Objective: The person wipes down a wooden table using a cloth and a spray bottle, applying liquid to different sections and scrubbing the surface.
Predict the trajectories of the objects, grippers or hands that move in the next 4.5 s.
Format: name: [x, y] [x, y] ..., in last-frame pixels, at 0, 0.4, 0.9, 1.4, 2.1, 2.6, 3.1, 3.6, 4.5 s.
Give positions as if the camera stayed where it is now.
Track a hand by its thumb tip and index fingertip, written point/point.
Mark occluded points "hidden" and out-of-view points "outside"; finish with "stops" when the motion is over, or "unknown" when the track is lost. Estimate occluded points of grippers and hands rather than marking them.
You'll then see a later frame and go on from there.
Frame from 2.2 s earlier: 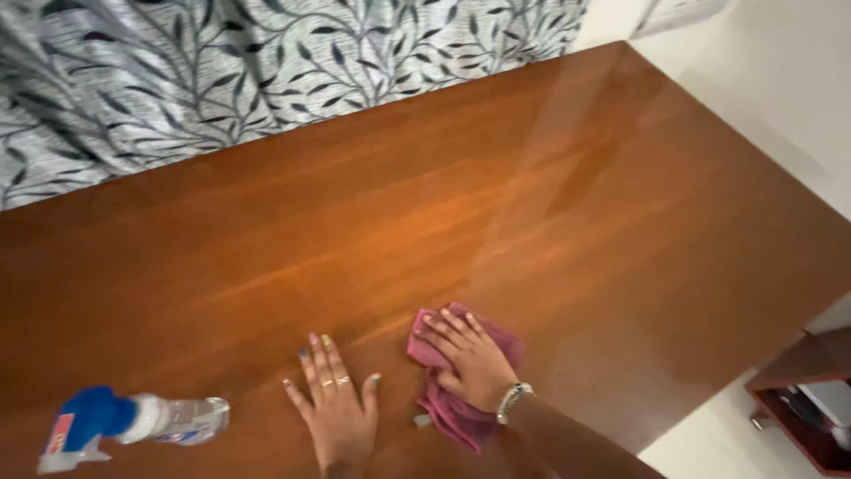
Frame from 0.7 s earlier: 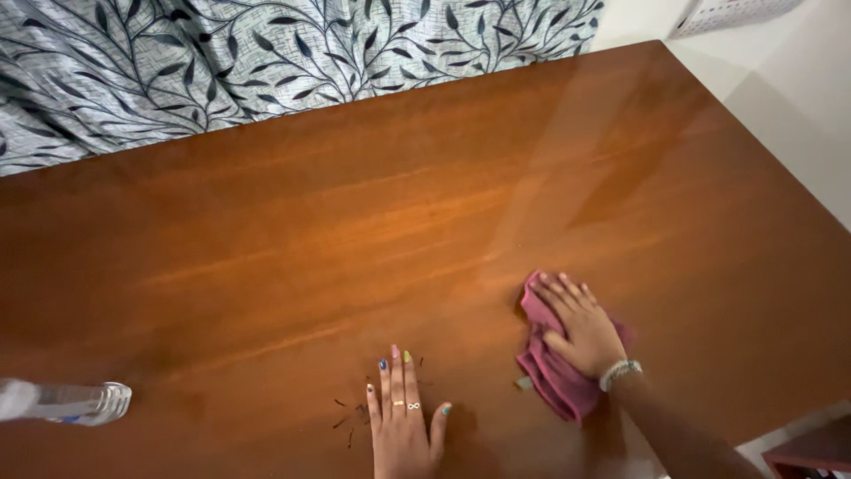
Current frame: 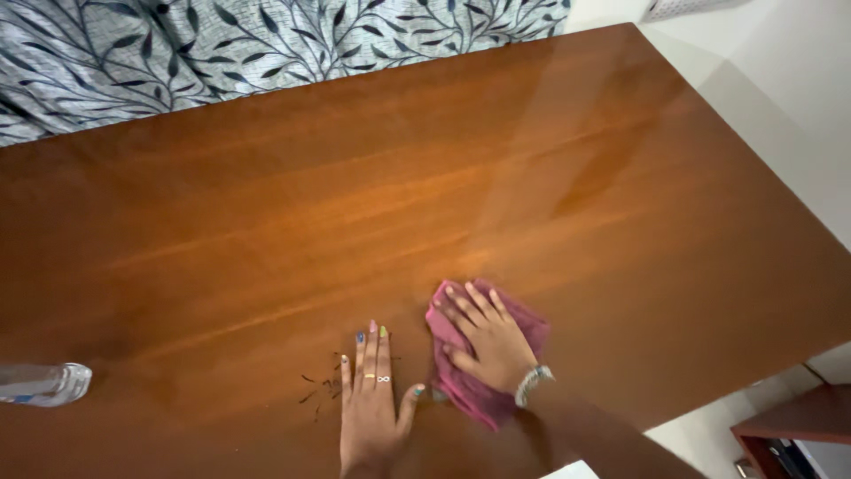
pink cleaning cloth: [483, 351] [552, 380] [500, 303] [473, 372] [615, 377] [560, 402] [438, 389] [448, 473] [401, 442]
left hand: [419, 381]/[378, 330] [420, 384]/[380, 335] [419, 385]/[376, 335] [419, 383]/[377, 333] [421, 388]/[386, 339] [374, 450]/[358, 388] [366, 460]/[337, 395] [369, 465]/[332, 397] [378, 467]/[335, 400]
right hand: [449, 352]/[440, 300] [520, 362]/[522, 312] [466, 284]/[472, 244] [449, 380]/[432, 330] [587, 357]/[603, 318] [529, 382]/[550, 345] [407, 377]/[417, 331] outside/[415, 417] [367, 439]/[370, 380]

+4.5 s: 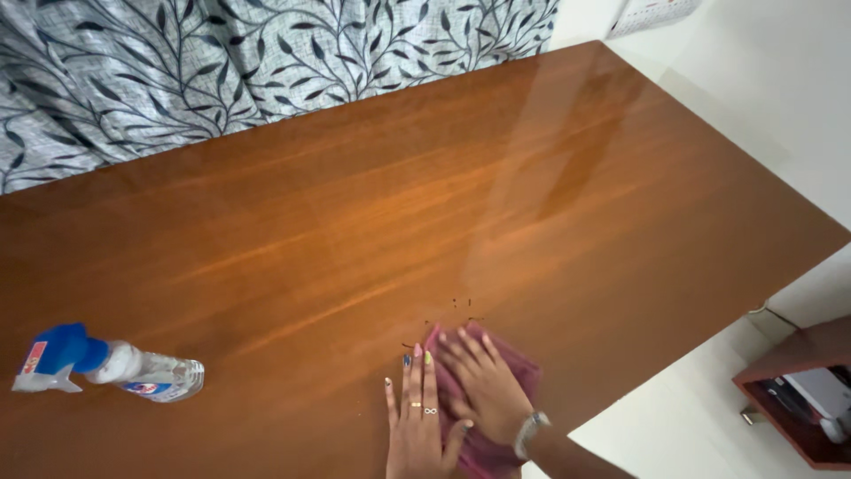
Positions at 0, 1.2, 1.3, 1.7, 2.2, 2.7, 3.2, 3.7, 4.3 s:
pink cleaning cloth: [481, 399] [487, 245] [460, 248] [434, 329] [549, 350] [538, 250] [440, 192] [377, 249] [433, 375]
left hand: [469, 418]/[423, 362] [445, 397]/[413, 371] [455, 406]/[407, 370] [443, 409]/[393, 369] [377, 365]/[333, 331] [365, 360]/[313, 335] [383, 348]/[320, 323] [378, 342]/[311, 313] [350, 343]/[315, 316]
right hand: [449, 401]/[443, 349] [467, 229]/[471, 201] [432, 234]/[436, 204] [403, 338]/[382, 297] [539, 372]/[515, 346] [515, 238]/[516, 202] [421, 177]/[428, 151] [346, 249]/[340, 217] [413, 396]/[392, 352]

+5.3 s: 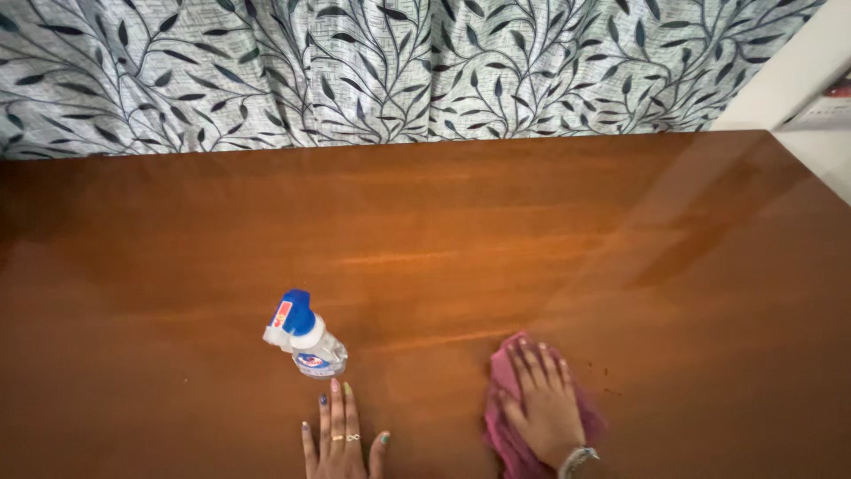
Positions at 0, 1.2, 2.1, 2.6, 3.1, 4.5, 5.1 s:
pink cleaning cloth: [535, 410] [410, 371] outside outside outside [404, 377] outside
right hand: [505, 393]/[514, 346] [377, 366]/[375, 324] [561, 475]/[566, 425] outside/[513, 444] outside/[419, 448] [372, 372]/[386, 333] outside/[396, 473]

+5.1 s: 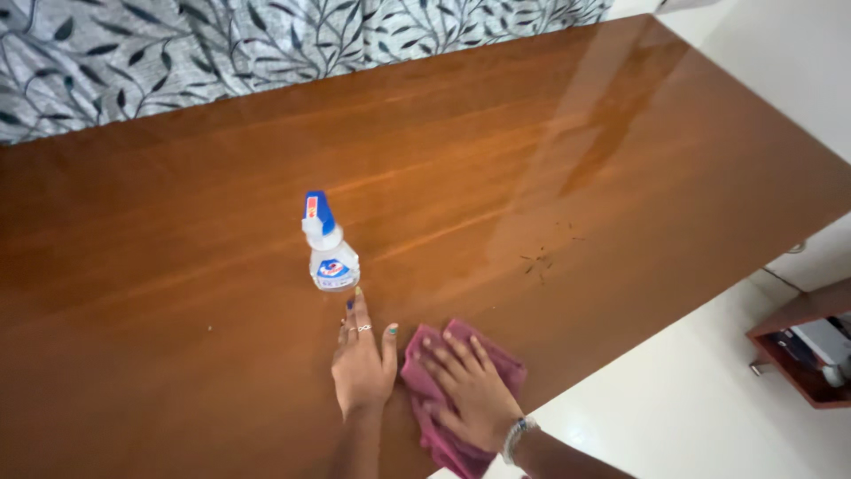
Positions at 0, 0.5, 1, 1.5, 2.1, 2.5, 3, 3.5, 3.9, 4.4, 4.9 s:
pink cleaning cloth: [460, 392] [471, 408] [528, 380] [598, 324] [662, 297] [733, 275] [828, 247] [837, 226] [848, 208] [802, 195] [757, 168]
left hand: [391, 326]/[355, 293] [399, 321]/[366, 297] [542, 331]/[511, 297] [608, 345]/[580, 305] [664, 309]/[640, 270] [736, 284]/[718, 244] [823, 250]/[811, 210] [840, 225]/[824, 187] [843, 205]/[833, 170] [835, 158]/[817, 141] [772, 134]/[750, 113]
right hand: [429, 409]/[424, 354] [474, 470]/[434, 412] [530, 429]/[496, 374] [598, 373]/[566, 329] [656, 342]/[629, 296] [715, 308]/[694, 269] [818, 274]/[797, 226] [834, 255]/[803, 206] [849, 236]/[819, 191] [789, 210]/[800, 172] [752, 173]/[763, 143]

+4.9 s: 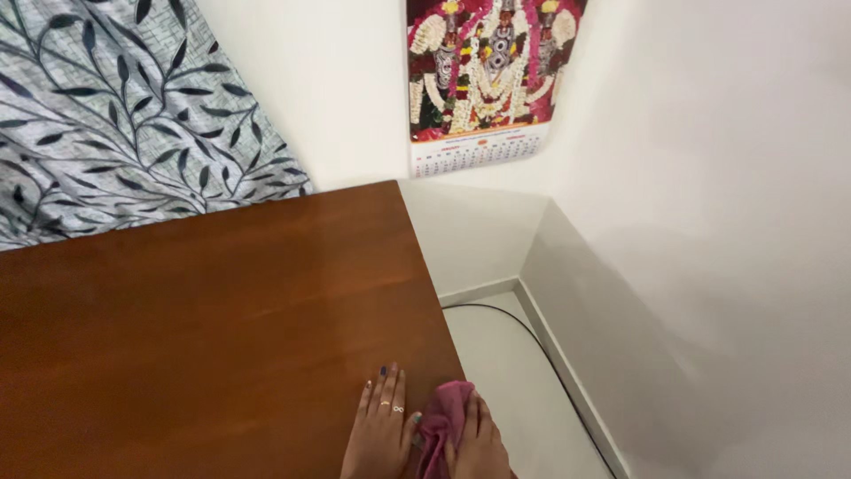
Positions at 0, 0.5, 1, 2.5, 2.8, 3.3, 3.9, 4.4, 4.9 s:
pink cleaning cloth: [451, 432] [434, 394] [406, 323] [373, 209] [385, 243] [421, 323] [462, 414] outside outside
left hand: [417, 412]/[396, 372] [412, 387]/[394, 352] [385, 334]/[365, 305] [373, 290]/[351, 266] [374, 300]/[355, 269] [391, 362]/[360, 327] [425, 442]/[401, 390] outside/[392, 454] outside
right hand: [446, 438]/[475, 392] [424, 388]/[445, 345] [398, 325]/[417, 286] [375, 207]/[390, 181] [388, 244]/[404, 214] [423, 321]/[439, 286] [457, 406]/[478, 362] [478, 478]/[504, 432] outside

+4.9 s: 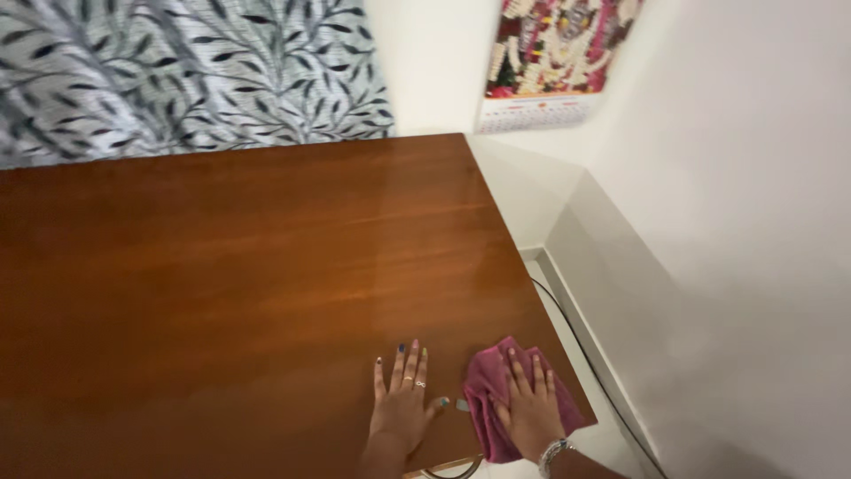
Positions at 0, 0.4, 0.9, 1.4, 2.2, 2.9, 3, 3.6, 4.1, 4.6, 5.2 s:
pink cleaning cloth: [515, 400] [469, 417] [361, 446] outside outside outside outside outside outside hidden hidden
left hand: [446, 400]/[421, 352] [412, 427]/[379, 383] [313, 444]/[281, 402] outside/[111, 457] outside outside outside outside outside outside outside
right hand: [495, 401]/[507, 358] [441, 416]/[445, 368] [353, 435]/[353, 384] [231, 465]/[236, 411] outside outside outside outside outside outside outside

